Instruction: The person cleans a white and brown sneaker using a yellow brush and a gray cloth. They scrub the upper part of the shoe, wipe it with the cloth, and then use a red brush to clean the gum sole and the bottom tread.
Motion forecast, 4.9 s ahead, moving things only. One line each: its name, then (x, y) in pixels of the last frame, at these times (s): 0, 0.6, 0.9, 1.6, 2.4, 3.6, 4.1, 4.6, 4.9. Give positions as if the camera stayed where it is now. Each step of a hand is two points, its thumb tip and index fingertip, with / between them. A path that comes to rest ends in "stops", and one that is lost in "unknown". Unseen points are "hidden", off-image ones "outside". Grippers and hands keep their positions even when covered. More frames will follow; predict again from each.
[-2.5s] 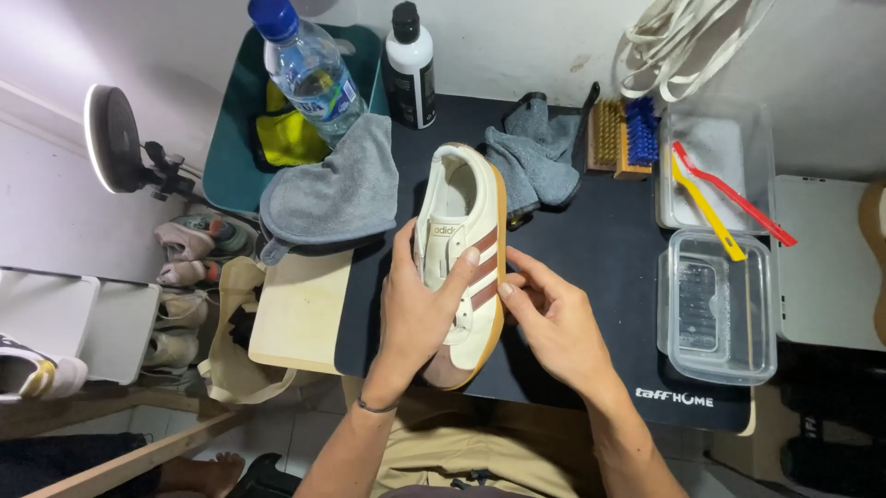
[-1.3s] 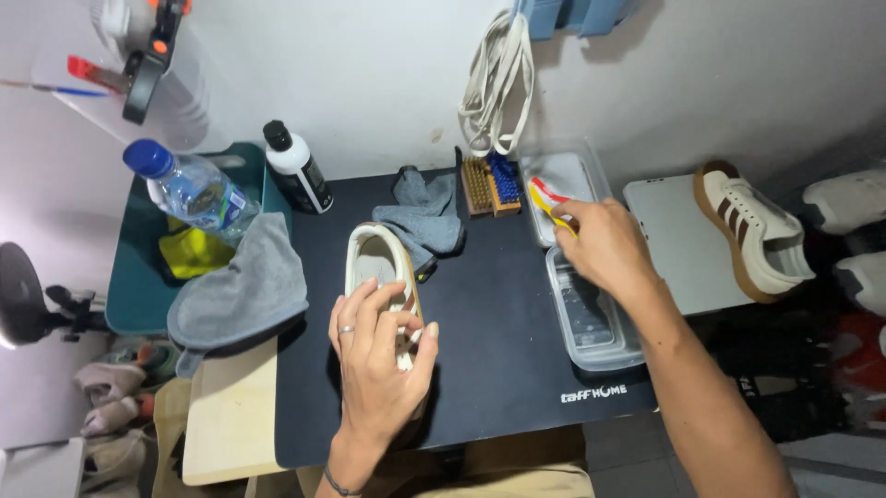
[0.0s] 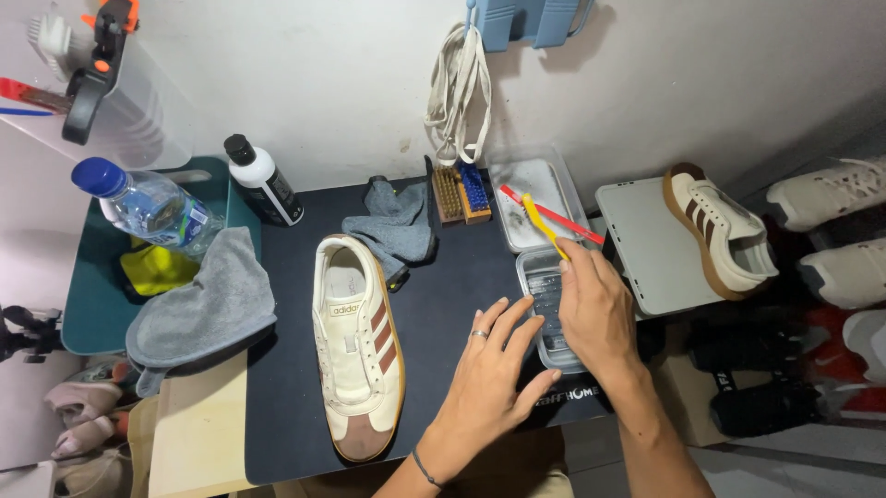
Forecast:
white sneaker with brown stripes: (357, 346) (357, 346) (357, 346) (357, 346) (357, 346) (357, 346) (357, 346) (340, 338) (336, 338)
yellow long-handled brush: (554, 238) (576, 300) (579, 317) (588, 330) (584, 340) (577, 339) (580, 341) (463, 357) (426, 372)
left hand: (557, 371)/(541, 321) (556, 367)/(536, 316) (556, 368)/(537, 317) (557, 369)/(537, 318) (556, 367)/(537, 317) (553, 368)/(535, 317) (545, 377)/(527, 327) (383, 398)/(289, 354) (366, 393)/(298, 344)
right hand: (566, 267)/(560, 242) (598, 332)/(586, 306) (598, 347)/(584, 319) (608, 375)/(599, 346) (602, 385)/(597, 356) (595, 392)/(594, 365) (602, 392)/(599, 361) (481, 388)/(465, 374) (442, 369)/(437, 376)

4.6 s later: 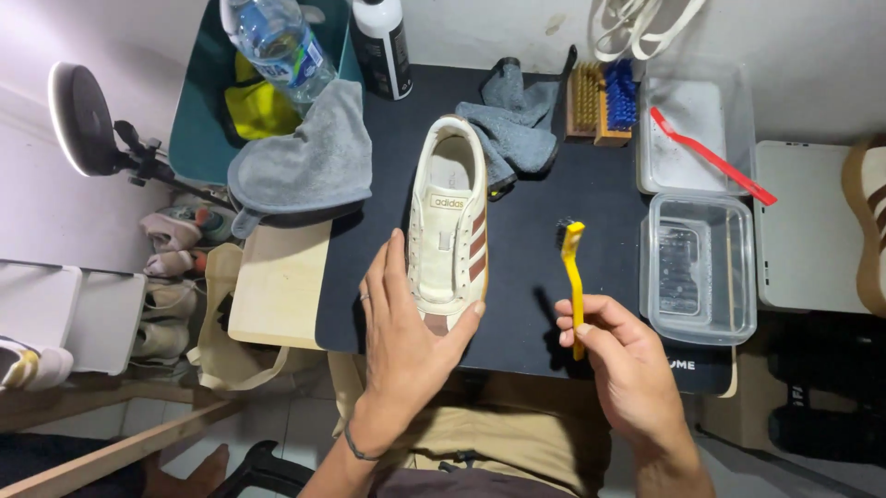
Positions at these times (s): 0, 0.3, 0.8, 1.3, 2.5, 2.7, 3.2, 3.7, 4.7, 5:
yellow long-handled brush: (576, 290) (544, 295) (541, 292) (529, 232) (533, 238) (536, 242) (523, 272) (517, 267) (531, 241) (535, 231)
left hand: (477, 307)/(394, 234) (459, 297)/(398, 227) (452, 290)/(397, 227) stops
right hand: (580, 328)/(564, 309) (552, 297)/(538, 302) (508, 307)/(515, 306) (487, 252)/(504, 251) (486, 257)/(501, 253) (488, 259)/(504, 255) (476, 291)/(492, 285) (477, 293)/(488, 284) (487, 262)/(497, 256) (487, 250)/(502, 246)

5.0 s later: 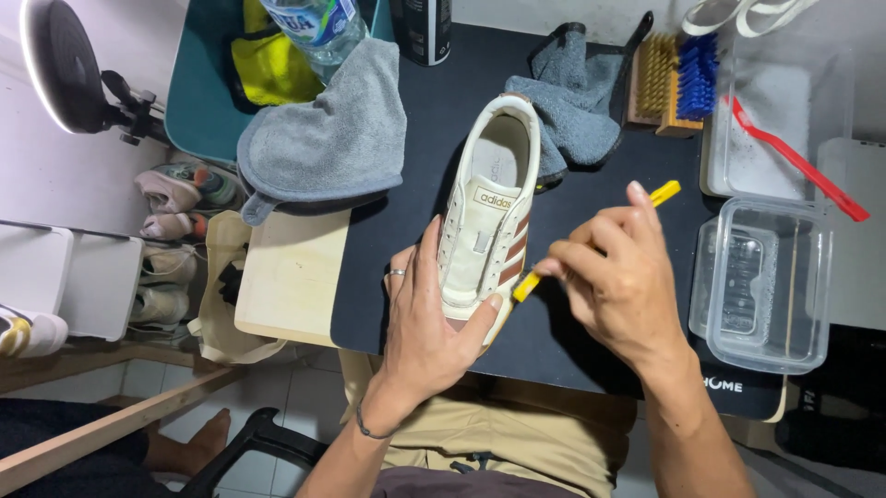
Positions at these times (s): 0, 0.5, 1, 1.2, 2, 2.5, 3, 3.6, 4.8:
yellow long-handled brush: (595, 241) (598, 247) (598, 247) (593, 253) (564, 301) (583, 290) (597, 283) (594, 272) (608, 238)
right hand: (536, 258)/(554, 255) (537, 264)/(555, 258) (541, 265)/(555, 259) (538, 277)/(552, 268) (519, 317)/(527, 313) (530, 304)/(542, 302) (541, 291)/(555, 293) (539, 288)/(556, 282) (545, 254)/(567, 251)

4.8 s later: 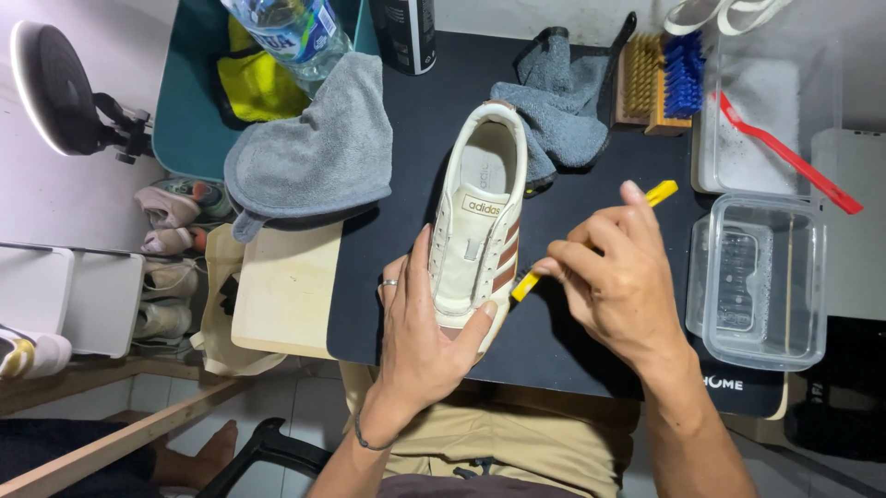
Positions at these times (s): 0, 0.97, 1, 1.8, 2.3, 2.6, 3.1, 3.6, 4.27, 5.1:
yellow long-handled brush: (594, 241) (614, 257) (617, 258) (601, 233) (588, 219) (571, 225) (579, 225) (558, 224) (570, 218) (580, 219)
right hand: (533, 259)/(554, 255) (558, 277)/(564, 284) (565, 277)/(567, 284) (591, 249)/(599, 231) (576, 220)/(582, 227) (557, 231)/(555, 218) (573, 222)/(571, 216) (546, 221)/(547, 216) (550, 221)/(552, 220) (574, 213)/(572, 212)

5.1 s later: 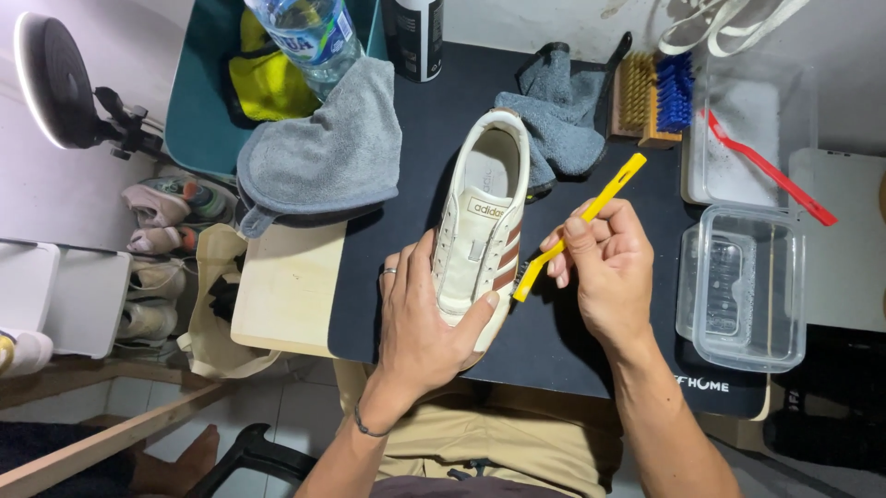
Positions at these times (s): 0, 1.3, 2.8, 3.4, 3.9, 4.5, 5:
yellow long-handled brush: (580, 223) (577, 245) (583, 285) (583, 283) (583, 255) (589, 225) (561, 248)
right hand: (574, 217)/(573, 215) (566, 239)/(567, 239) (575, 275)/(580, 275) (575, 276)/(580, 276) (573, 249)/(575, 251) (579, 219)/(581, 220) (552, 245)/(554, 245)

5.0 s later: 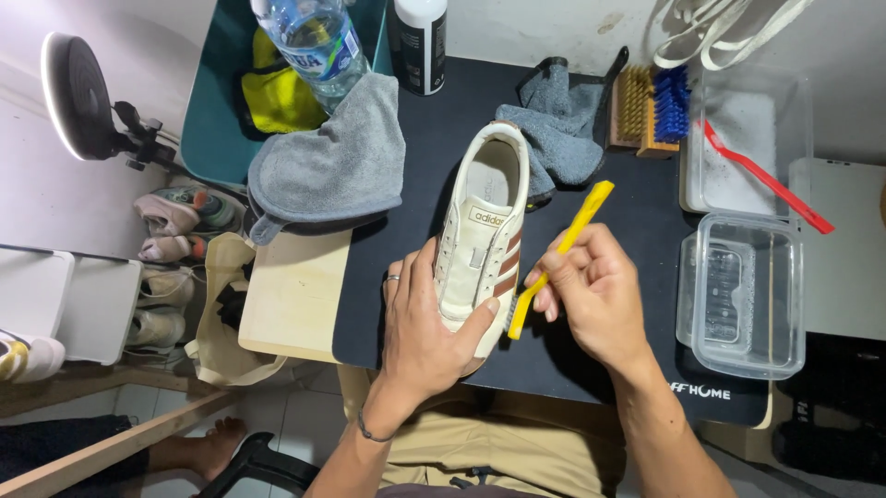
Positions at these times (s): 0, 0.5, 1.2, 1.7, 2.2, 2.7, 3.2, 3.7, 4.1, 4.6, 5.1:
yellow long-handled brush: (559, 255) (557, 293) (584, 291) (574, 301) (559, 306) (578, 286) (592, 240) (565, 253) (567, 249) (565, 251) (576, 288)
right hand: (551, 251)/(553, 251) (548, 286)/(552, 285) (577, 284)/(583, 287) (561, 294)/(568, 297) (548, 304)/(556, 306) (571, 278)/(573, 278) (584, 233)/(584, 232) (555, 249)/(557, 250) (558, 246)/(561, 244) (560, 245)/(559, 245) (569, 280)/(572, 279)

